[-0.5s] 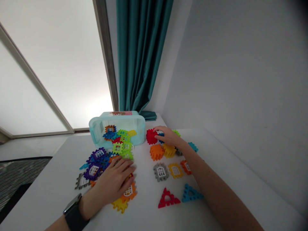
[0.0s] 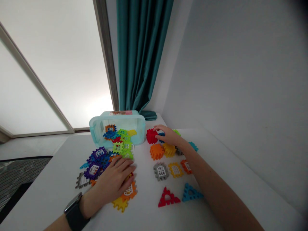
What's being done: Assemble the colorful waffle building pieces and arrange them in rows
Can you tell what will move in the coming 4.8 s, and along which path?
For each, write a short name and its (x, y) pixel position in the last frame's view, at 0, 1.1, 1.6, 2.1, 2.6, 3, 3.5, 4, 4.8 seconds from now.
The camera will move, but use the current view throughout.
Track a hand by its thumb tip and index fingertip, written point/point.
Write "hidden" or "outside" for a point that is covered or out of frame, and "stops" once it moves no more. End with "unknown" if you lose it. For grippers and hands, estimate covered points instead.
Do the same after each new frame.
purple waffle piece with white window: (94, 170) (108, 172) (108, 175) (108, 174) (111, 178) (110, 184) (110, 181) (106, 178) (108, 176)
left hand: (132, 176)/(137, 170) (107, 174)/(113, 165) (103, 183)/(109, 170) (104, 184)/(104, 175) (106, 188)/(106, 180) (107, 190)/(109, 181) (104, 182)/(106, 177) (101, 177)/(108, 168) (105, 187)/(103, 170)
right hand: (156, 137)/(153, 132) (131, 163)/(127, 158) (120, 183)/(115, 170) (118, 183)/(114, 167) (119, 183)/(110, 181) (117, 185)/(111, 185) (114, 185)/(114, 185) (117, 183)/(111, 175) (117, 184)/(111, 181)

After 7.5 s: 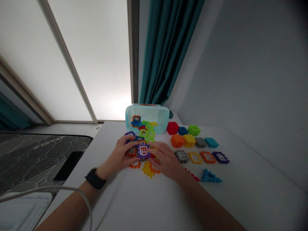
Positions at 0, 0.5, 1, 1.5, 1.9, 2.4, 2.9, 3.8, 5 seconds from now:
purple waffle piece with white window: (143, 150) (144, 152) (142, 150) (145, 150) (163, 153) (206, 155) (220, 155) (219, 157) (224, 156)
left hand: (139, 159)/(140, 145) (141, 160)/(142, 144) (140, 158)/(140, 145) (144, 159)/(142, 145) (163, 162)/(160, 148) (202, 164)/(201, 151) (209, 166)/(213, 162) (205, 162)/(214, 158) (206, 165)/(210, 162)
right hand: (150, 158)/(146, 152) (148, 152)/(146, 152) (148, 158)/(145, 145) (149, 158)/(145, 151) (170, 160)/(165, 154) (215, 163)/(210, 156) (230, 161)/(225, 155) (228, 162)/(222, 156) (232, 164)/(225, 155)

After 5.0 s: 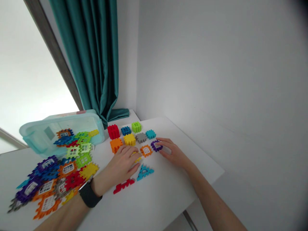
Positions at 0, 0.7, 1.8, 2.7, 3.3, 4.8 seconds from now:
blue square waffle piece: (51, 173) (51, 173) (51, 173) (54, 180) (47, 183) (80, 174)
left hand: (139, 163)/(142, 158) (93, 173)/(99, 167) (34, 188)/(45, 174) (47, 190)/(47, 178) (38, 185)/(38, 185) (55, 194)/(60, 189)
right hand: (160, 151)/(155, 145) (115, 166)/(106, 162) (73, 195)/(67, 181) (72, 194)/(66, 182) (74, 194)/(67, 182) (69, 178)/(73, 175)

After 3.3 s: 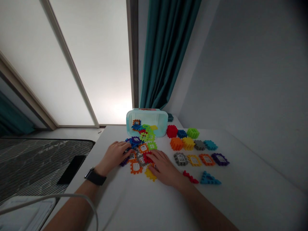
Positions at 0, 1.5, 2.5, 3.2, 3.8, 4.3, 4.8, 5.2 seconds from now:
blue square waffle piece: (128, 151) (150, 155) (148, 155) (148, 158) (148, 156) stops
left hand: (131, 150)/(130, 150) (145, 160)/(145, 158) (146, 157)/(145, 157) (145, 159)/(147, 158) (146, 164)/(146, 157) (145, 163)/(144, 150) stops
right hand: (150, 166)/(145, 156) (155, 153)/(154, 152) (151, 156)/(153, 156) (154, 160)/(151, 161) (151, 163)/(150, 156) (151, 162)/(150, 155) (153, 163)/(149, 156) (154, 162)/(150, 154)

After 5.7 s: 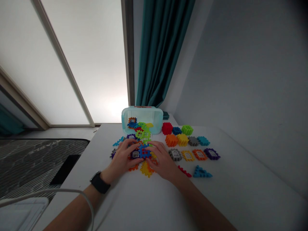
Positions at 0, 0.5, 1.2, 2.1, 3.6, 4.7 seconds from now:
blue square waffle piece: (144, 151) (153, 151) (180, 143) (180, 127) (177, 129) (180, 125)
left hand: (142, 158)/(141, 145) (151, 159)/(148, 145) (178, 150)/(176, 138) (168, 135)/(170, 132) (168, 134)/(169, 132) (161, 148)/(166, 144)
right hand: (149, 158)/(144, 150) (159, 158)/(155, 152) (185, 150)/(179, 145) (185, 131)/(182, 127) (182, 133)/(179, 130) (186, 144)/(181, 140)

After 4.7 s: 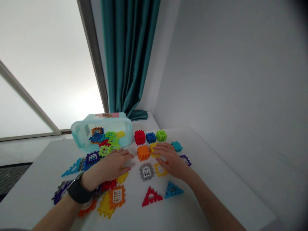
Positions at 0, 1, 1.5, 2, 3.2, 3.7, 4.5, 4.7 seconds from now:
blue square waffle piece: (151, 135) (151, 135) (151, 135) (152, 136) (172, 135) stops
left hand: (128, 168)/(135, 161) (125, 171)/(130, 165) (126, 169)/(131, 162) (127, 168)/(131, 162) (128, 168)/(130, 165) stops
right hand: (157, 158)/(151, 154) (160, 146)/(155, 144) (155, 139)/(152, 136) (155, 140)/(151, 137) (175, 139)/(171, 136) (173, 140)/(170, 137) (175, 137)/(171, 135) (171, 140)/(167, 138)

